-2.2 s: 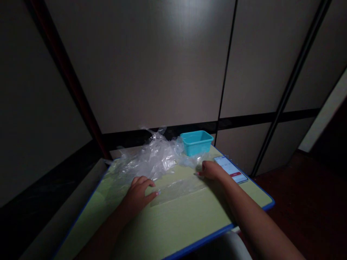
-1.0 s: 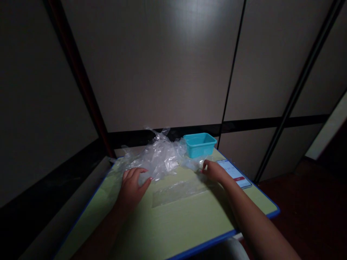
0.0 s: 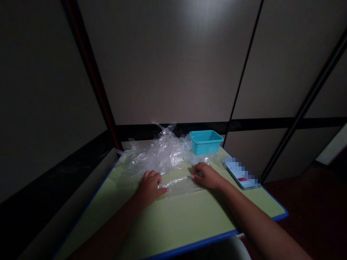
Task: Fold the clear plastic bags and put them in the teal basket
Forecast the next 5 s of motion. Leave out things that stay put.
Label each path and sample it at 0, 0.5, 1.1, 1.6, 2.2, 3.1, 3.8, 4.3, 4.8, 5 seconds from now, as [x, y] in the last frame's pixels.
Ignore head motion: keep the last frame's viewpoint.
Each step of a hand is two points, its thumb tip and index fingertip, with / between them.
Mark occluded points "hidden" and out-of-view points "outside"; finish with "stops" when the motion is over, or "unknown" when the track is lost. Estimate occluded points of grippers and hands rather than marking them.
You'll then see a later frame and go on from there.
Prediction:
flat folded clear plastic bag: [183, 186] [184, 185] [183, 187] [185, 187] [185, 194] [184, 195] [184, 194] [184, 192] stops
left hand: [165, 190]/[160, 185] [165, 188]/[161, 185] [165, 182]/[165, 179] [163, 183]/[161, 183] [167, 187]/[161, 182] [168, 187]/[161, 181] [166, 188]/[162, 180] [168, 189]/[165, 180] [177, 202]/[184, 189] [176, 203]/[184, 191]
right hand: [193, 178]/[195, 175] [194, 177]/[195, 175] [194, 178]/[193, 174] [190, 192]/[185, 170] [185, 183]/[184, 180] [184, 184]/[184, 183] [185, 183]/[185, 182] [185, 182]/[185, 182] [185, 183]/[183, 178] [185, 183]/[182, 176]

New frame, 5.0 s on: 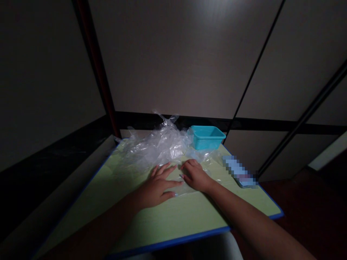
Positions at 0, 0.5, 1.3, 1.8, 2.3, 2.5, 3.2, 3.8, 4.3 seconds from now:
left hand: [173, 195]/[182, 184] [171, 199]/[178, 182] [176, 191]/[181, 173] [171, 190]/[177, 176] [163, 198]/[169, 176] [163, 197]/[168, 174] [170, 187]/[178, 175] [166, 196]/[173, 177] [169, 191]/[176, 177]
right hand: [184, 177]/[181, 170] [184, 177]/[181, 167] [184, 177]/[181, 166] [184, 173]/[183, 162] stops

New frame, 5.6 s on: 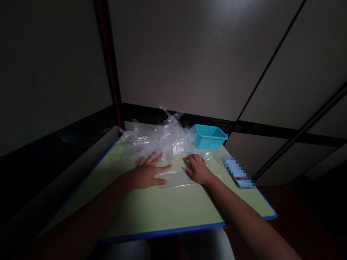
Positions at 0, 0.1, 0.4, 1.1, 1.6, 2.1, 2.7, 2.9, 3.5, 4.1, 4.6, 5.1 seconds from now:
left hand: [164, 184]/[170, 168] [165, 186]/[171, 171] [163, 173]/[166, 164] [162, 167]/[162, 163] [162, 169]/[163, 167] [166, 176]/[166, 173] [173, 179]/[173, 176] [175, 177]/[177, 171] [176, 177]/[172, 177] [173, 179]/[171, 178] [172, 176]/[169, 174] [175, 174]/[171, 178]
right hand: [185, 169]/[185, 160] [185, 170]/[185, 160] [185, 169]/[185, 160] [186, 171]/[186, 169] [186, 170]/[187, 170] [185, 175]/[185, 173] [185, 176]/[186, 173] [187, 176]/[185, 169] [187, 176]/[188, 172] stops

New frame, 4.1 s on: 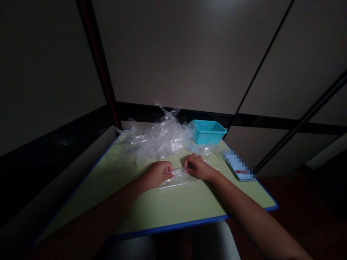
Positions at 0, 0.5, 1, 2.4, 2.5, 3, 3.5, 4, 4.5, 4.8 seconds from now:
left hand: [173, 176]/[171, 175] [171, 173]/[168, 171] [174, 171]/[170, 175] [171, 174]/[169, 176] [171, 174]/[168, 176] [170, 173]/[167, 174] [171, 174]/[168, 174] [170, 169]/[169, 167] [172, 183]/[177, 169] [171, 182]/[177, 168]
right hand: [186, 172]/[186, 169] [185, 173]/[186, 168] [185, 172]/[186, 169] [186, 172]/[186, 169] [186, 172]/[186, 169] [185, 172]/[186, 170] [186, 168]/[186, 169] [187, 165]/[186, 164] [187, 167]/[186, 166] [186, 168]/[187, 167]

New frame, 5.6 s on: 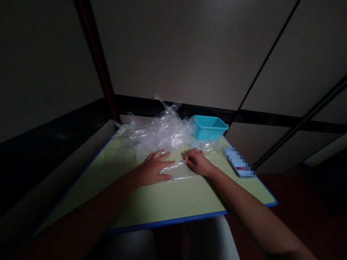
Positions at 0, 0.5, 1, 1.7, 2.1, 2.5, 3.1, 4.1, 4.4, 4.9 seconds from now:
flat folded clear plastic bag: [183, 170] [183, 171] [183, 170] [180, 172] [177, 172] [170, 173] [179, 171] stops
left hand: [171, 179]/[175, 163] [171, 181]/[177, 167] [170, 183]/[175, 166] [165, 188]/[172, 165] [167, 181]/[175, 164] [164, 182]/[171, 165] [163, 185]/[170, 163] [163, 186]/[170, 164] stops
right hand: [186, 162]/[187, 162] [186, 162]/[186, 162] [189, 160]/[188, 157] [180, 173]/[176, 155] [179, 174]/[175, 156] [173, 183]/[171, 160] [185, 183]/[191, 164] [182, 187]/[184, 170] [203, 178]/[205, 166] [190, 180]/[190, 163]

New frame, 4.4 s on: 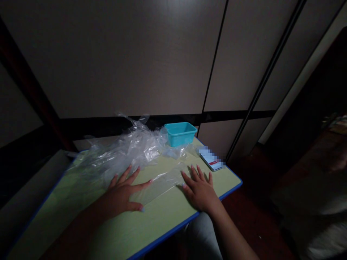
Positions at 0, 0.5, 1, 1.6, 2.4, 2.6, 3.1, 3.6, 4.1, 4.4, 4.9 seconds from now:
right hand: [183, 185]/[183, 172] [169, 192]/[168, 174] [169, 188]/[167, 171] [180, 174]/[180, 163] [185, 171]/[186, 161] [182, 173]/[183, 163] [182, 174]/[182, 164] [182, 173]/[183, 163] [183, 174]/[183, 163] [184, 172]/[187, 160] [182, 175]/[183, 164]

